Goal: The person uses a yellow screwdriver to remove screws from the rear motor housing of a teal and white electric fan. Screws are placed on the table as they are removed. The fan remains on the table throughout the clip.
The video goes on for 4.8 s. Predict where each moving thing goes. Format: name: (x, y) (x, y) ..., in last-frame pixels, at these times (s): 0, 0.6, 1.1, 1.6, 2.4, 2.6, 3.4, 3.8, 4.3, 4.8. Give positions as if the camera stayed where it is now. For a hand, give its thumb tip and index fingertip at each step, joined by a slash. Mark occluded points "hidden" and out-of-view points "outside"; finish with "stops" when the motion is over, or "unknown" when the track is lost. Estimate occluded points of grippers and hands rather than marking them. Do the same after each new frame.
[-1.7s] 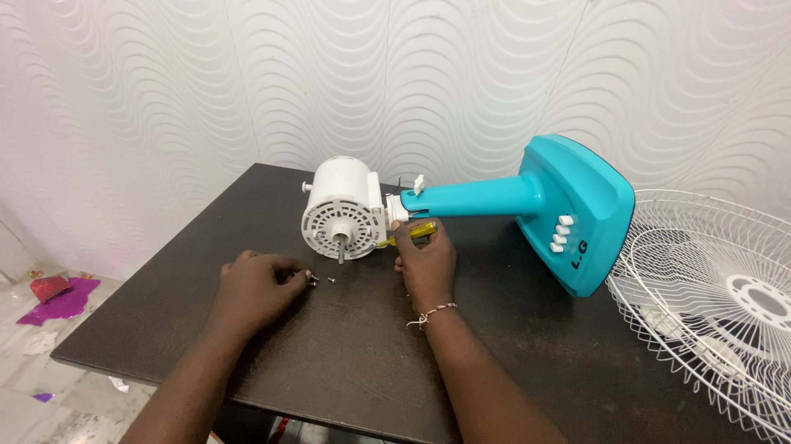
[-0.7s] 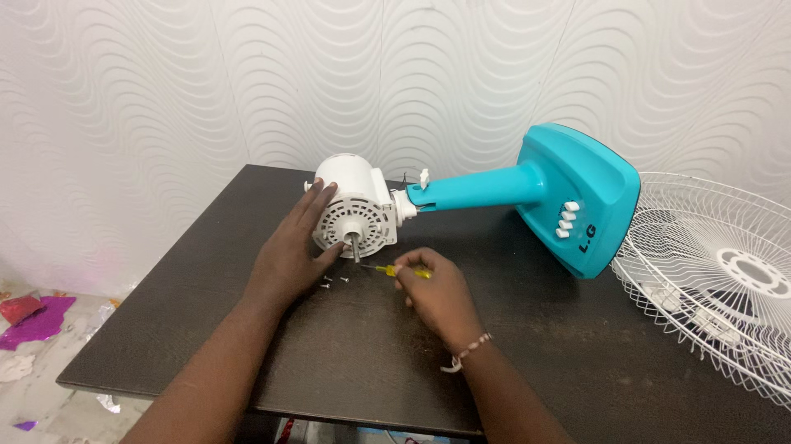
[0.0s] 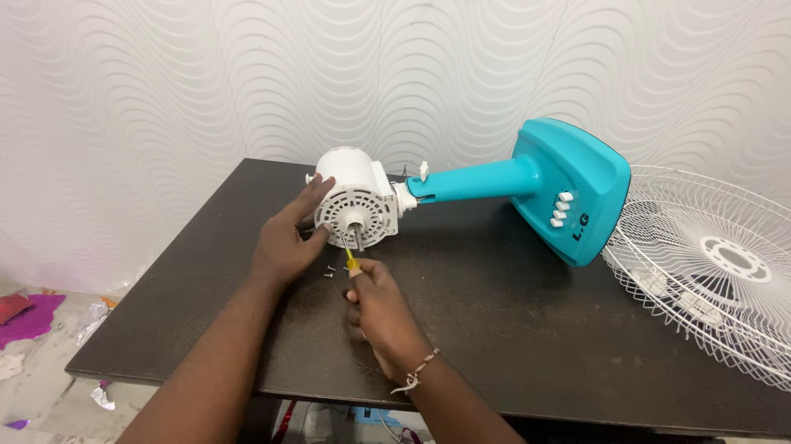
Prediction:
yellow screwdriver: (352, 263) (348, 258) (347, 258) (341, 252) (344, 266) (347, 257) (342, 264) (348, 255) (338, 253) (344, 256)
right hand: (352, 275)/(345, 268) (351, 266)/(344, 261) (352, 263)/(336, 260) (338, 258)/(326, 257) (354, 267)/(335, 261) (349, 256)/(339, 250) (344, 254)/(318, 251) (346, 247)/(333, 242) (326, 260)/(324, 252) (341, 240)/(318, 233)

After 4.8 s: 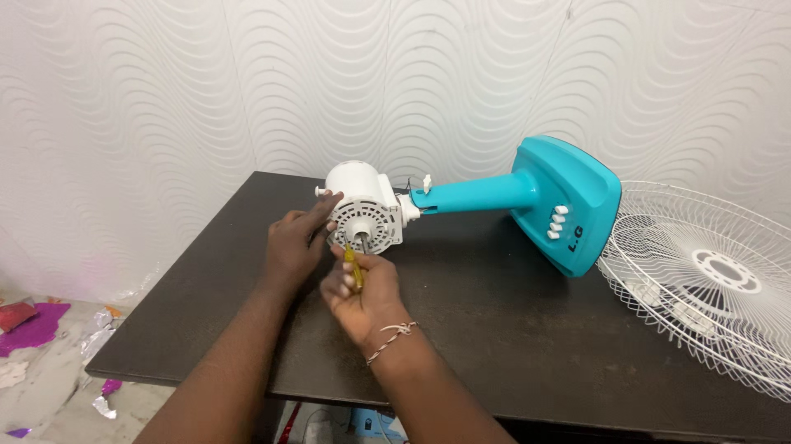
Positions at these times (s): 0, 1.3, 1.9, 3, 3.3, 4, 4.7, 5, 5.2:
right hand: (350, 246)/(328, 239) (343, 252)/(337, 249) (341, 258)/(326, 258) (337, 266)/(336, 257) (350, 256)/(336, 254) (345, 263)/(333, 258) (344, 261)/(325, 259) (336, 264)/(336, 259) (352, 252)/(343, 255)

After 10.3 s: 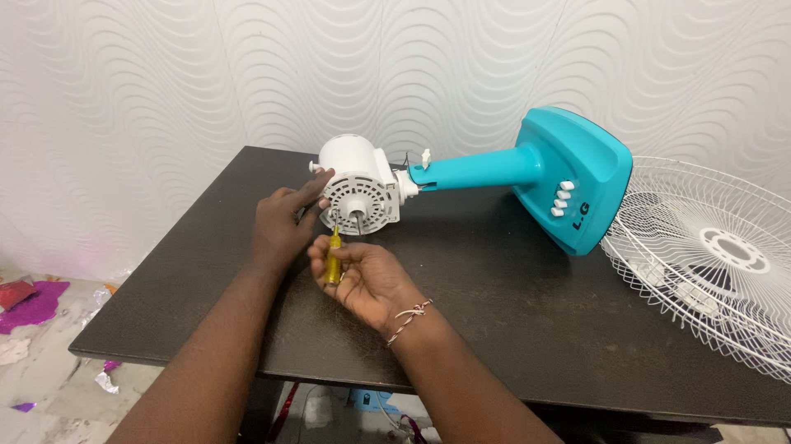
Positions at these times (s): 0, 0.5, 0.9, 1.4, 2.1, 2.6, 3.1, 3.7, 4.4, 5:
yellow screwdriver: (334, 250) (350, 252) (344, 245) (340, 246) (344, 246) (342, 245) (352, 249) (364, 241) (369, 240) (372, 243)
left hand: (329, 203)/(330, 171) (329, 205)/(331, 170) (330, 204)/(330, 171) (331, 204)/(332, 169) (329, 205)/(331, 172) (330, 206)/(329, 171) (330, 207)/(329, 173) (330, 215)/(324, 171) (338, 222)/(329, 209) (335, 219)/(326, 208)
right hand: (333, 247)/(320, 241) (347, 236)/(334, 239) (333, 244)/(333, 236) (337, 248)/(334, 242) (337, 245)/(338, 238) (332, 245)/(334, 233) (351, 245)/(344, 233) (374, 237)/(374, 234) (370, 245)/(386, 232) (373, 250)/(388, 237)

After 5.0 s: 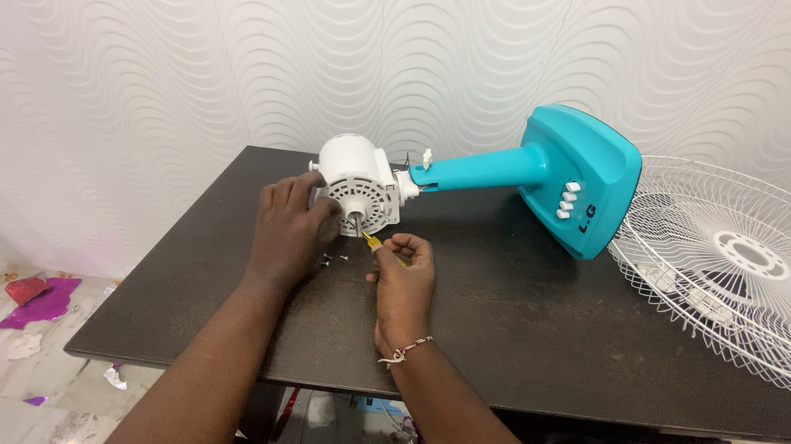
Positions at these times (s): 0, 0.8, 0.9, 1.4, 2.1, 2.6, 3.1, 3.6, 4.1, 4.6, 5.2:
yellow screwdriver: (374, 244) (413, 223) (402, 213) (376, 191) (372, 199) (374, 198) (393, 196) (372, 215) (339, 237) (313, 256) (311, 240)
left hand: (337, 220)/(329, 209) (336, 223)/(325, 211) (337, 220)/(326, 210) (337, 219)/(325, 210) (338, 222)/(325, 213) (337, 223)/(323, 213) (339, 220)/(331, 210) (331, 220)/(320, 209) (340, 256)/(329, 244) (326, 263)/(307, 241) (318, 258)/(303, 250)
right hand: (376, 252)/(392, 238) (420, 221)/(429, 211) (406, 212)/(414, 201) (368, 189)/(378, 177) (370, 196)/(379, 186) (371, 192)/(381, 186) (392, 186)/(402, 184) (358, 220)/(372, 204) (334, 258)/(335, 233) (325, 265)/(317, 243) (375, 218)/(397, 172)

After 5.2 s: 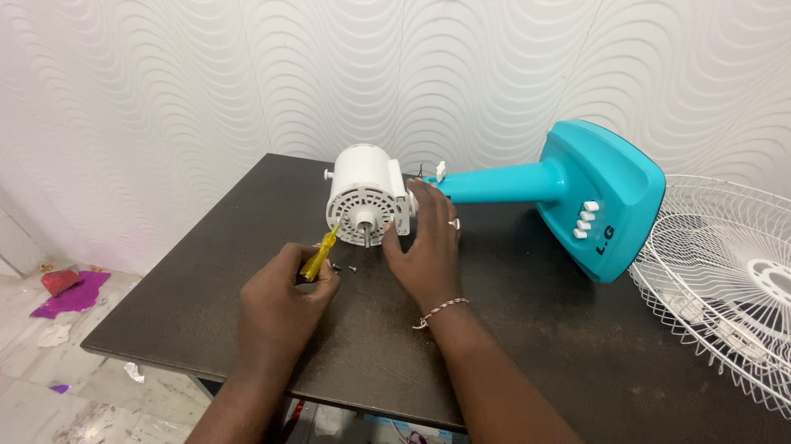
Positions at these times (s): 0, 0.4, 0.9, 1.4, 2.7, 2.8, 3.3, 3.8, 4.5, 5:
left hand: (329, 267)/(315, 258) (335, 268)/(317, 264) (335, 267)/(319, 263) (337, 270)/(318, 268) (337, 275)/(313, 267) (332, 271)/(309, 267) (341, 271)/(314, 263) (328, 256)/(315, 279) (331, 256)/(314, 272) (339, 263)/(310, 251)

